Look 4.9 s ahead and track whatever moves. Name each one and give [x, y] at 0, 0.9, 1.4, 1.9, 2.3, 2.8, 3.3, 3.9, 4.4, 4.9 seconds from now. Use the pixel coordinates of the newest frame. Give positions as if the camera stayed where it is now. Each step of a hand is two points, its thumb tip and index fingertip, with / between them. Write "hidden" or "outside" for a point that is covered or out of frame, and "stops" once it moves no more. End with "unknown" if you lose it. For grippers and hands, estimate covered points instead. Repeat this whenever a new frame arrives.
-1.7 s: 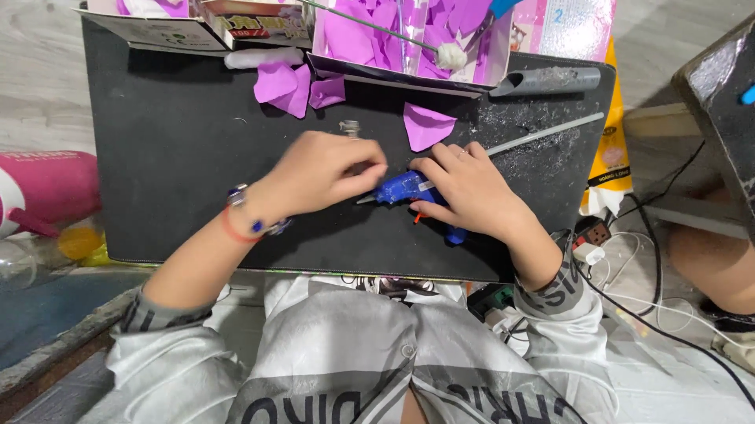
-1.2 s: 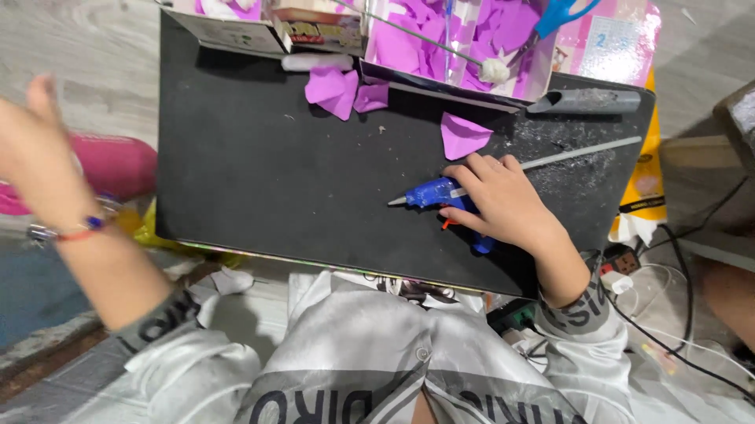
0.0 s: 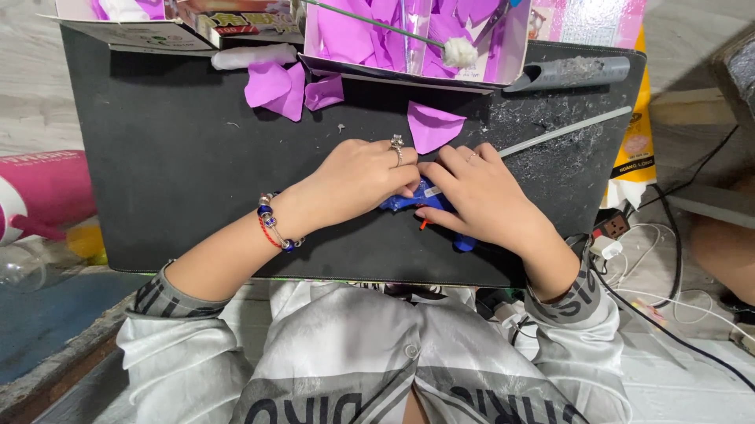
left hand: [416, 187]/[408, 178] [417, 171]/[408, 172] [142, 89]/[141, 76] [178, 168]/[181, 183] [408, 186]/[407, 180] [437, 214]/[428, 221] [435, 213]/[431, 218] outside [372, 156]/[373, 149] [341, 108]/[338, 114]

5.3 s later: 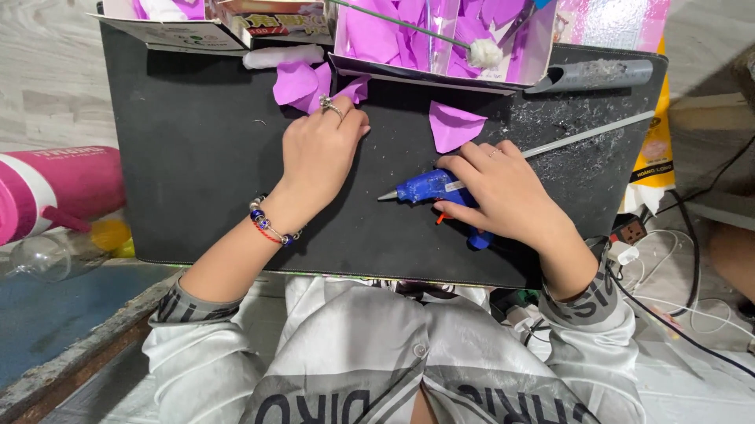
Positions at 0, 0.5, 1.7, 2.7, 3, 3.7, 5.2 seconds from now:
blue hot glue gun: [434, 186] [435, 186] [451, 190] stops
right hand: [438, 206]/[439, 164] [439, 202]/[442, 160] [447, 204]/[465, 171] [448, 207]/[458, 165] [445, 208]/[459, 169] [444, 210]/[457, 172] [451, 202]/[464, 170]

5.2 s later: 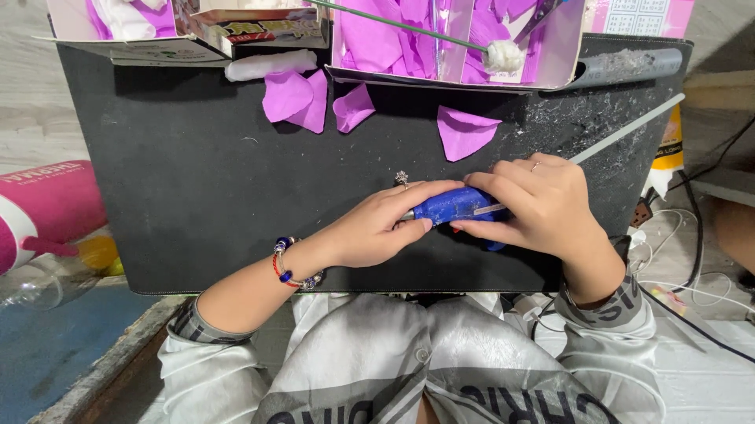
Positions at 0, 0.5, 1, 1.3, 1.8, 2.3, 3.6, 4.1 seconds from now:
blue hot glue gun: [459, 205] [463, 202] [462, 203] [461, 203] [458, 201] [460, 204] [474, 184] [509, 206]
left hand: [425, 223]/[457, 184] [421, 223]/[453, 184] [423, 222]/[452, 182] [445, 256]/[452, 180] [447, 223]/[449, 193] [435, 221]/[450, 200] [435, 194]/[446, 179] [456, 216]/[457, 194]
right hand: [457, 216]/[470, 180] [455, 217]/[470, 177] [456, 217]/[471, 179] [452, 219]/[468, 181] [451, 218]/[464, 180] [452, 220]/[466, 181] [471, 195]/[492, 158] [565, 183]/[582, 176]

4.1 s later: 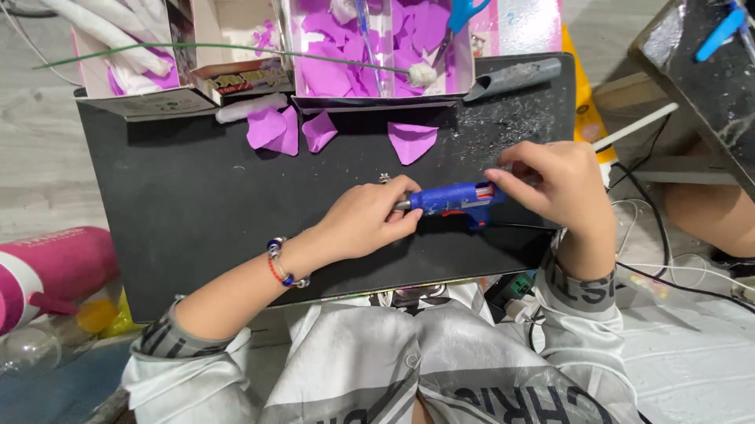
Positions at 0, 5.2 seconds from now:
blue-handled scissors: [454, 26] [537, 225]
left hand: [413, 213]/[413, 196] [306, 312]/[320, 311]
right hand: [492, 172]/[504, 164] [526, 259]/[471, 224]

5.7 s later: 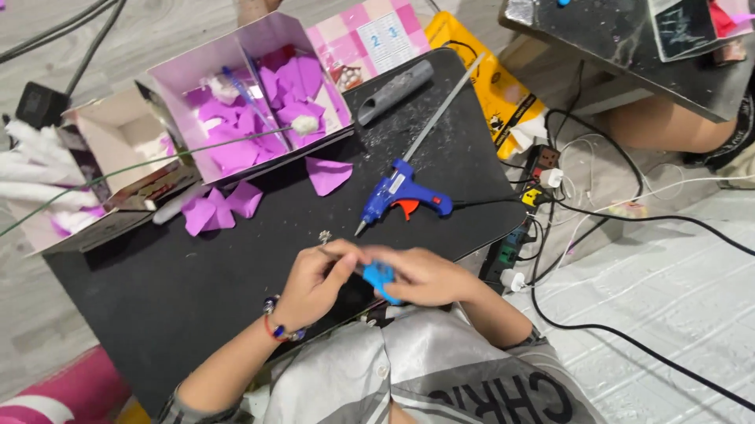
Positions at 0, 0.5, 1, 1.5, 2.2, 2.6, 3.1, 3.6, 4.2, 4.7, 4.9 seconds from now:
blue-handled scissors: [374, 272] [387, 248] [417, 184] [411, 184] [639, 143] [509, 196] [416, 197] [416, 254] [419, 253] [404, 244] [405, 246]
left hand: [354, 254]/[368, 263] [370, 253]/[386, 245] [378, 239]/[371, 226] [366, 234]/[381, 224] [371, 221]/[381, 214] [379, 223]/[384, 216] [376, 225]/[377, 220] [368, 238]/[371, 229] [367, 242]/[377, 222] [352, 242]/[355, 210] [352, 240]/[355, 211]
right hand: [384, 296]/[361, 257] [403, 243]/[403, 236] [426, 205]/[430, 188] [423, 204]/[429, 192] [613, 163]/[597, 158] [480, 207]/[485, 197] [421, 201]/[422, 189] [440, 263]/[432, 243] [434, 265]/[439, 239] [417, 262]/[430, 246] [418, 263]/[434, 252]

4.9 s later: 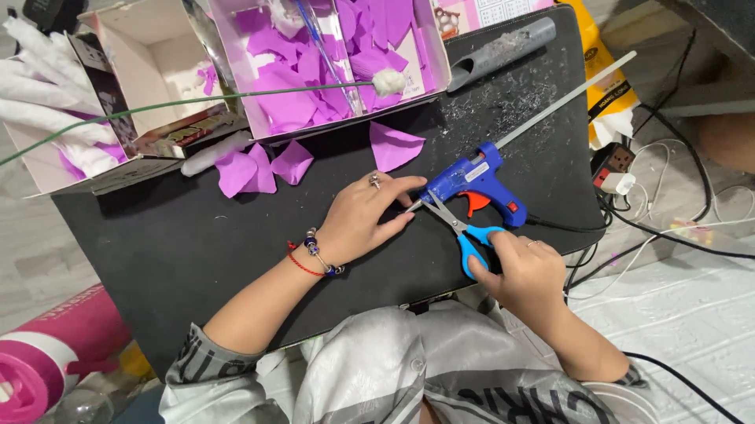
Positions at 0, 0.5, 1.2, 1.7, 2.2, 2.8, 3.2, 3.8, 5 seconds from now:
blue-handled scissors: [461, 228] [476, 212] [492, 189] [494, 176] [499, 166] [476, 168] [488, 172] [458, 216] [451, 221]
left hand: [408, 213]/[421, 181] [400, 210]/[403, 188] [391, 197]/[392, 189] [72, 286]/[65, 304] [247, 252]/[244, 231] [42, 315]/[38, 300] [112, 359]/[151, 352] [417, 211]/[417, 179] [412, 194]/[411, 191]
right hand: [473, 251]/[494, 241] [502, 228]/[519, 199] [512, 213]/[527, 188] [507, 194]/[518, 171] [498, 199]/[512, 173] [480, 199]/[493, 179] [497, 197]/[506, 176] [477, 238]/[499, 226] [465, 240]/[489, 234]

